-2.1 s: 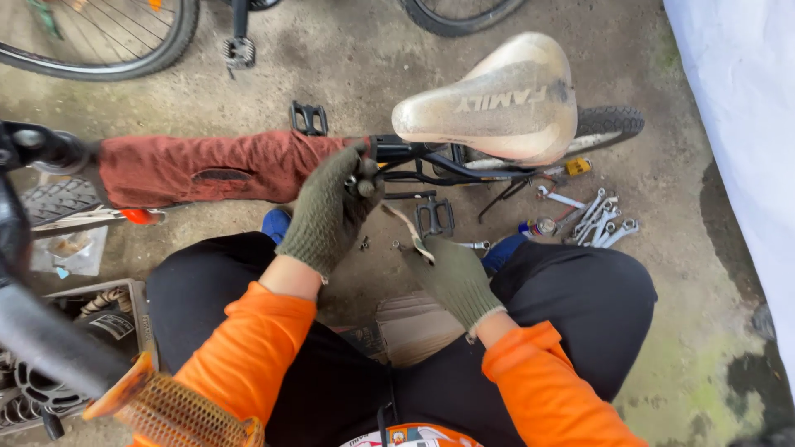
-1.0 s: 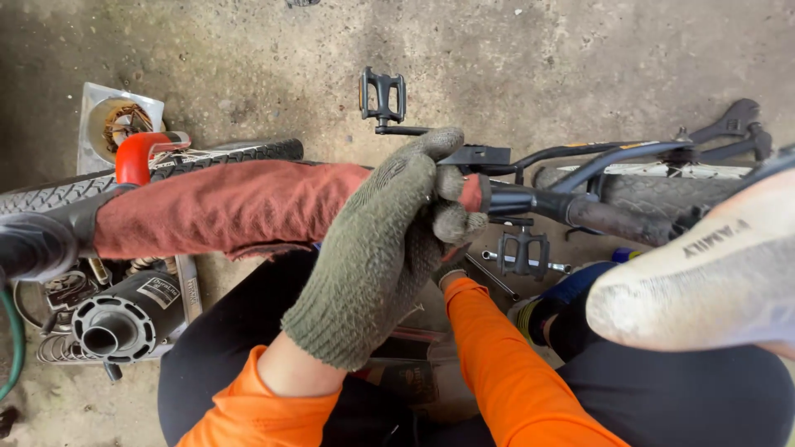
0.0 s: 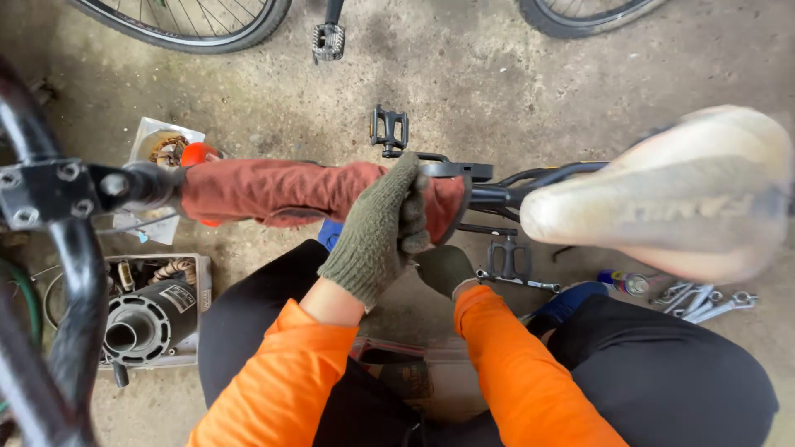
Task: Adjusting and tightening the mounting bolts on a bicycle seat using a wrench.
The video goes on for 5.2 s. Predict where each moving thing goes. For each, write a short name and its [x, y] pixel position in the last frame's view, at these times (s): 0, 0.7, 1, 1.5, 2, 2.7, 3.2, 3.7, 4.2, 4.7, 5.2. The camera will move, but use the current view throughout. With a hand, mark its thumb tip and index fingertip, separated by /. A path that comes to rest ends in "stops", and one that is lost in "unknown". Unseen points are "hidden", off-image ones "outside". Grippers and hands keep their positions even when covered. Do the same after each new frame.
old toothbrush: hidden [495, 352] [482, 382] [533, 340] [539, 293] [569, 289] [510, 282] [491, 282] [485, 253] [491, 261] [484, 265]
small steel bolt: hidden hidden hidden hidden hidden [524, 323] [476, 271] [465, 257] [460, 243] [465, 240] [453, 236]
left hand: [389, 169]/[420, 180] [421, 279]/[406, 285] [502, 373]/[527, 338] [494, 301]/[487, 310] [522, 358]/[478, 385] [510, 334]/[495, 366] [467, 278]/[482, 285] [463, 278]/[468, 288] [467, 258]/[465, 272] [475, 256]/[481, 274] [462, 251]/[473, 267]
right hand: [415, 272]/[418, 263] [538, 355]/[524, 325] [508, 361]/[511, 346] [514, 354]/[506, 326] [517, 341]/[501, 316] [538, 328]/[529, 311] [540, 327]/[535, 298] [522, 328]/[520, 295] [496, 299]/[502, 258] [492, 314]/[494, 281] [500, 325]/[497, 284]

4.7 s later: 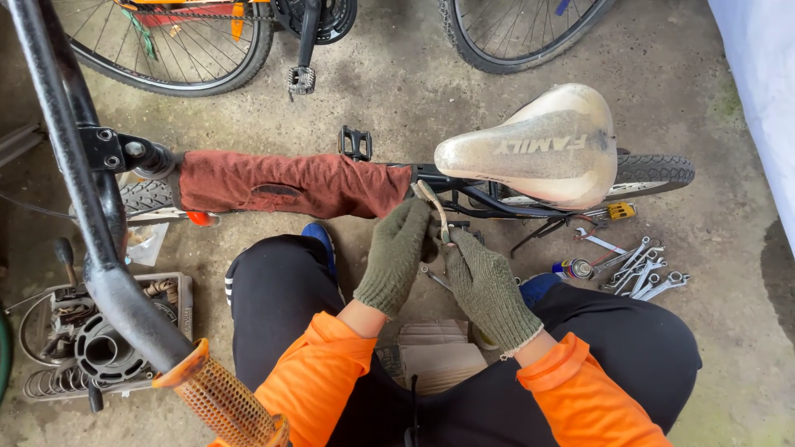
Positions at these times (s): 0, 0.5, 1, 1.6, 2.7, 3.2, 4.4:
small steel bolt: [415, 190] [405, 187] [416, 190] [402, 187] [396, 185] stops
left hand: [424, 203]/[431, 219] [413, 199]/[424, 214] [426, 205]/[430, 224] [410, 198]/[419, 214] [410, 194]/[407, 209] stops
right hand: [442, 252]/[443, 228] [450, 262]/[445, 228] [449, 252]/[451, 227] [440, 251]/[444, 242] [438, 259]/[436, 229] [433, 248]/[433, 245] [438, 251]/[438, 237]

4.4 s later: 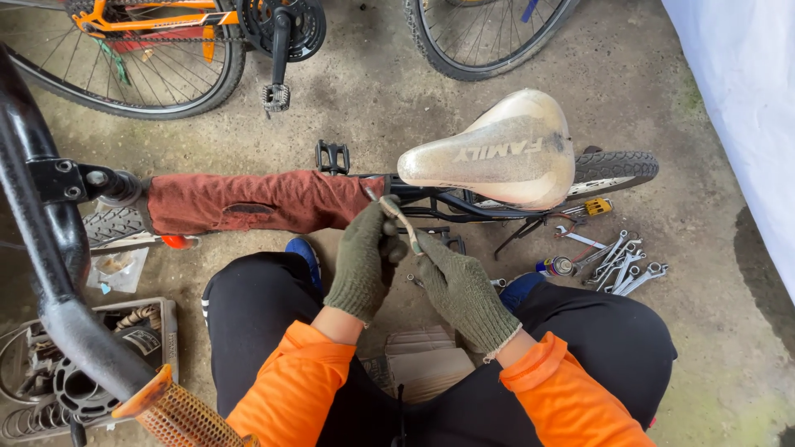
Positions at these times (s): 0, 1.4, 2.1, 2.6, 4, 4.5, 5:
old toothbrush: [405, 222] [411, 218] [432, 212] [458, 217] [460, 215] [432, 222] [421, 224]
small steel bolt: [370, 194] [379, 192] [409, 205] [436, 224] [430, 218] [399, 200] [390, 200]
left hand: [390, 203]/[387, 214] [385, 200]/[395, 200] [416, 219]/[423, 221] [434, 237]/[441, 243] [433, 233]/[436, 242] [403, 218]/[412, 219] [397, 218]/[401, 221]
right hand: [418, 258]/[417, 244] [431, 258]/[425, 230] [440, 252]/[439, 226] [449, 244]/[451, 222] [450, 244]/[448, 234] [430, 258]/[437, 236] [427, 276]/[430, 225]

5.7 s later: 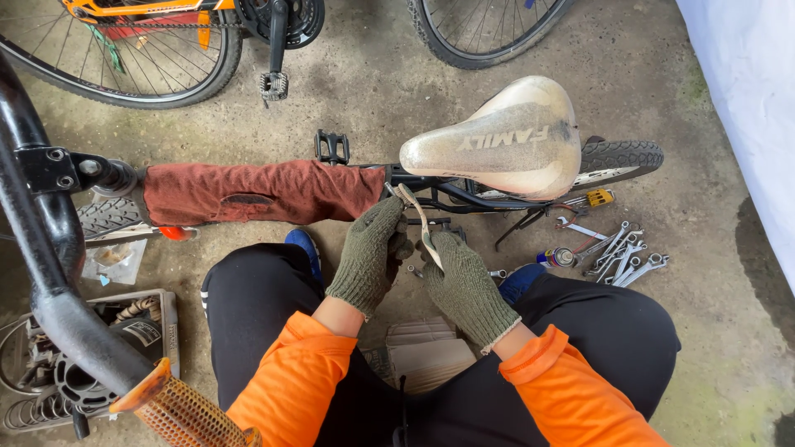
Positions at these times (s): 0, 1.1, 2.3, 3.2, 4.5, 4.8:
old toothbrush: [422, 221] [418, 215] [416, 211] stops
left hand: [396, 208]/[401, 208] [402, 202]/[401, 214] [399, 200]/[396, 215] [404, 198]/[404, 220] [395, 195]/[400, 207] [389, 194]/[390, 204]
right hand: [428, 265]/[425, 242] [425, 262]/[431, 210] [414, 254]/[416, 229] [423, 258]/[422, 217] [419, 250]/[421, 220] [410, 248]/[418, 217]

